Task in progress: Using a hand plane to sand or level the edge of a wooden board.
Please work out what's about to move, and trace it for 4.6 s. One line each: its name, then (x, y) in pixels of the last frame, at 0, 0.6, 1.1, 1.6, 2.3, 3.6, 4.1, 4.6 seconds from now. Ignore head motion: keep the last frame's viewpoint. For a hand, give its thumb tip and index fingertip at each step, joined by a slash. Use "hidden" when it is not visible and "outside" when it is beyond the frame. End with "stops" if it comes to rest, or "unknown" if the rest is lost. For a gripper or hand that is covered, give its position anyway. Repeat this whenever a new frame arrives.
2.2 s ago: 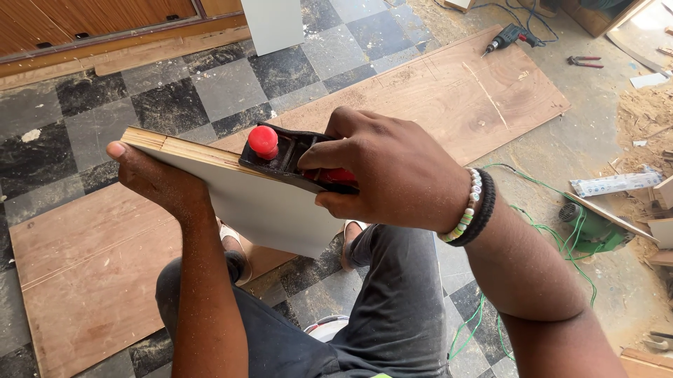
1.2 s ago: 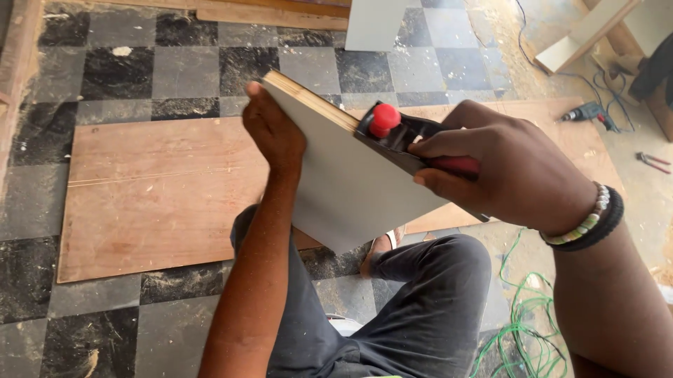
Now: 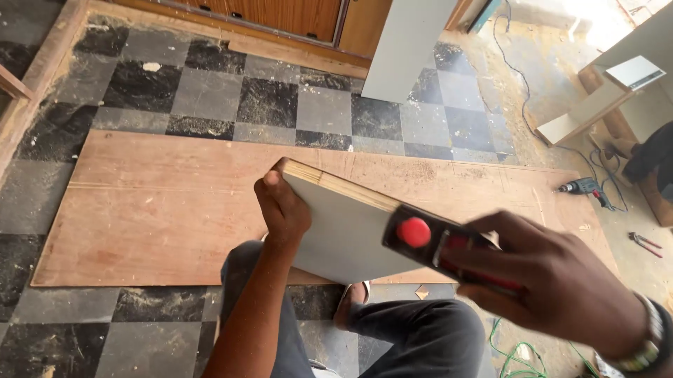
black hand plane with red knob: (454, 252) (441, 249) (429, 281) (518, 341) (352, 165) (495, 255) (500, 264) (505, 268)
grey laminated plywood board: (349, 233) (353, 247) (348, 270) (361, 248) (369, 248) (379, 218) stops
left hand: (271, 175)/(299, 185) (286, 205)/(304, 203) (286, 205)/(300, 204) (309, 185)/(312, 193) (304, 159)/(322, 177) (326, 145)/(332, 165) (311, 148)/(327, 168) (356, 185)/(347, 173)
right hand: (463, 295)/(446, 260) (450, 294)/(432, 256) (431, 329)/(419, 285) outside/(509, 348) (359, 197)/(358, 170) (499, 291)/(486, 255) (500, 306)/(493, 267) (511, 311)/(504, 277)

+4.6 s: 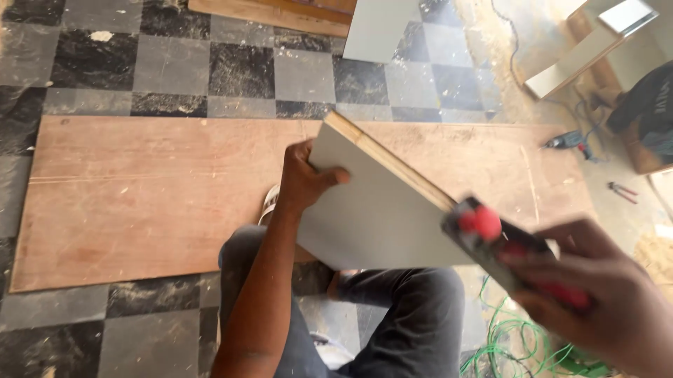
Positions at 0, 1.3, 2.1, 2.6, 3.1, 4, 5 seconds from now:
black hand plane with red knob: (513, 257) (507, 237) (525, 287) (288, 92) (525, 289) (420, 233) (366, 177)
grey laminated plywood board: (376, 212) (381, 208) (369, 222) (376, 220) (370, 218) (353, 228) (357, 237)
left hand: (349, 176)/(338, 160) (353, 174)/(342, 160) (342, 185)/(336, 166) (338, 179)/(330, 158) (336, 184)/(327, 168) (322, 190)/(314, 171) (318, 195)/(310, 177)
right hand: (520, 301)/(513, 267) (501, 276)/(488, 244) (523, 320)/(513, 284) (295, 126)/(299, 107) (524, 329)/(510, 286) (431, 269)/(412, 234) (374, 214)/(370, 188)

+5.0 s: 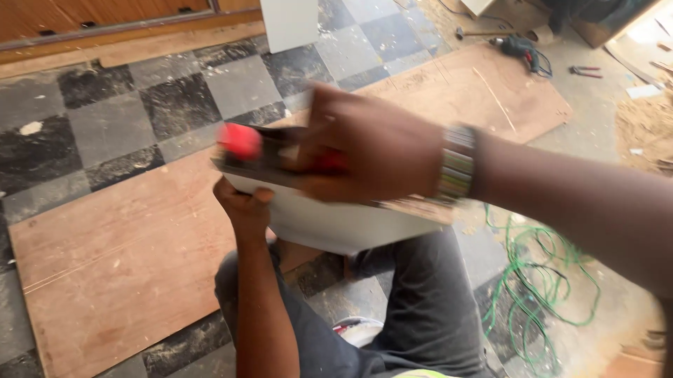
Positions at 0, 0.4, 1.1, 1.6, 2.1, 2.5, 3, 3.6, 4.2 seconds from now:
black hand plane with red knob: (289, 160) (467, 198) (355, 167) (344, 137) (282, 134) (476, 197) (187, 95) (467, 177) (244, 121)
grey laminated plywood board: (326, 218) (321, 197) (322, 207) (333, 188) (329, 198) (329, 185) (335, 184) (330, 185) (333, 197)
left hand: (268, 194)/(262, 181) (274, 177)/(268, 169) (271, 179)/(267, 167) (289, 166)/(277, 151) (278, 164)/(274, 148) (284, 161)/(279, 149) (283, 154)/(273, 150) (284, 161)/(278, 151) (273, 167)/(266, 152)
right hand: (310, 191)/(299, 168) (476, 235)/(451, 205) (374, 202)/(349, 176) (361, 167)/(346, 144) (308, 158)/(292, 139) (485, 239)/(469, 204) (218, 126)/(206, 104) (479, 214)/(460, 182) (270, 154)/(257, 130)

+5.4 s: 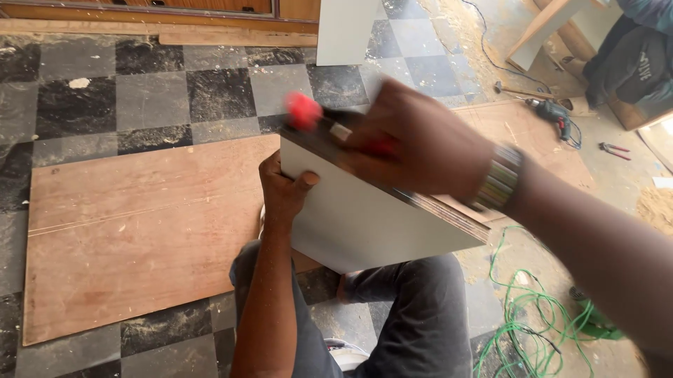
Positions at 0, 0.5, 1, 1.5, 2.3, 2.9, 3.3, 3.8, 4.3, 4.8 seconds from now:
black hand plane with red knob: (345, 142) (486, 207) (303, 98) (527, 242) (415, 174) (320, 118) (323, 131) (471, 207) (222, 89) (518, 251)
grey laminated plywood board: (357, 214) (360, 199) (368, 208) (361, 204) (355, 203) (361, 205) (360, 214) (354, 196) (359, 205) (355, 202)
left hand: (316, 177)/(310, 164) (325, 171)/(319, 159) (324, 171)/(315, 162) (321, 170)/(314, 160) (322, 166)/(315, 157) (321, 167)/(313, 153) (320, 164)/(314, 153) (318, 163)/(313, 153) (310, 168)/(304, 155) (316, 168)/(310, 159)
right hand: (353, 170)/(350, 147) (489, 247)/(478, 215) (317, 126)/(317, 107) (532, 284)/(517, 249) (425, 205)/(418, 179) (329, 150)/(326, 134) (334, 158)/(328, 144) (474, 251)/(464, 223) (230, 118)/(241, 105) (521, 285)/(512, 257)

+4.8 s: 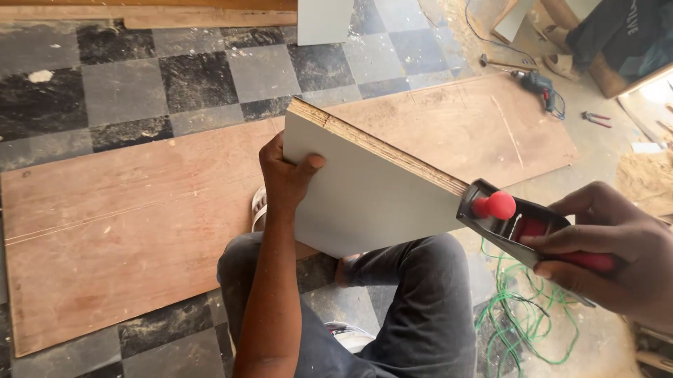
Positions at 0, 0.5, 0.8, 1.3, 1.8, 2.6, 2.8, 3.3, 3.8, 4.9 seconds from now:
black hand plane with red knob: (534, 233) (244, 70) (335, 122) (478, 185) (305, 90) (372, 99) (306, 78) (537, 222) (328, 69) (302, 70)
grey laminated plywood board: (360, 191) (362, 189) (360, 202) (355, 185) (363, 194) (359, 179) (366, 187) (361, 184) (365, 177) (366, 178)
left hand: (318, 159)/(308, 149) (311, 154)/(305, 140) (314, 157)/(308, 147) (315, 157)/(309, 146) (309, 151)/(302, 142) (317, 138)/(309, 131) (315, 150)/(305, 138) (312, 153)/(302, 146) (318, 142)/(309, 133) (313, 131)/(300, 130)
right hand: (538, 267)/(528, 239) (257, 96)/(259, 84) (348, 154)/(341, 137) (492, 220)/(482, 192) (319, 118)/(318, 96) (385, 127)/(387, 111) (318, 109)/(317, 87) (545, 259)/(531, 227) (335, 96)/(339, 87) (315, 102)/(319, 90)

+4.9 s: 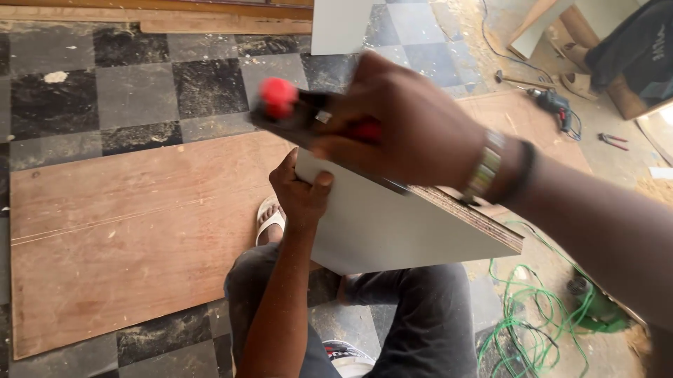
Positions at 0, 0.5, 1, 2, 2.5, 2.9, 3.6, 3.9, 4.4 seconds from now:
black hand plane with red knob: (324, 126) (519, 250) (391, 158) (469, 208) (366, 148) (566, 279) (327, 139) (536, 259) (356, 131)
right hand: (335, 160)/(340, 145) (526, 289)/(511, 255) (399, 192)/(401, 176) (473, 244)/(461, 210) (377, 178)/(375, 158) (565, 318)/(555, 284) (340, 167)/(340, 146) (543, 297)/(532, 263) (366, 159)/(366, 142)

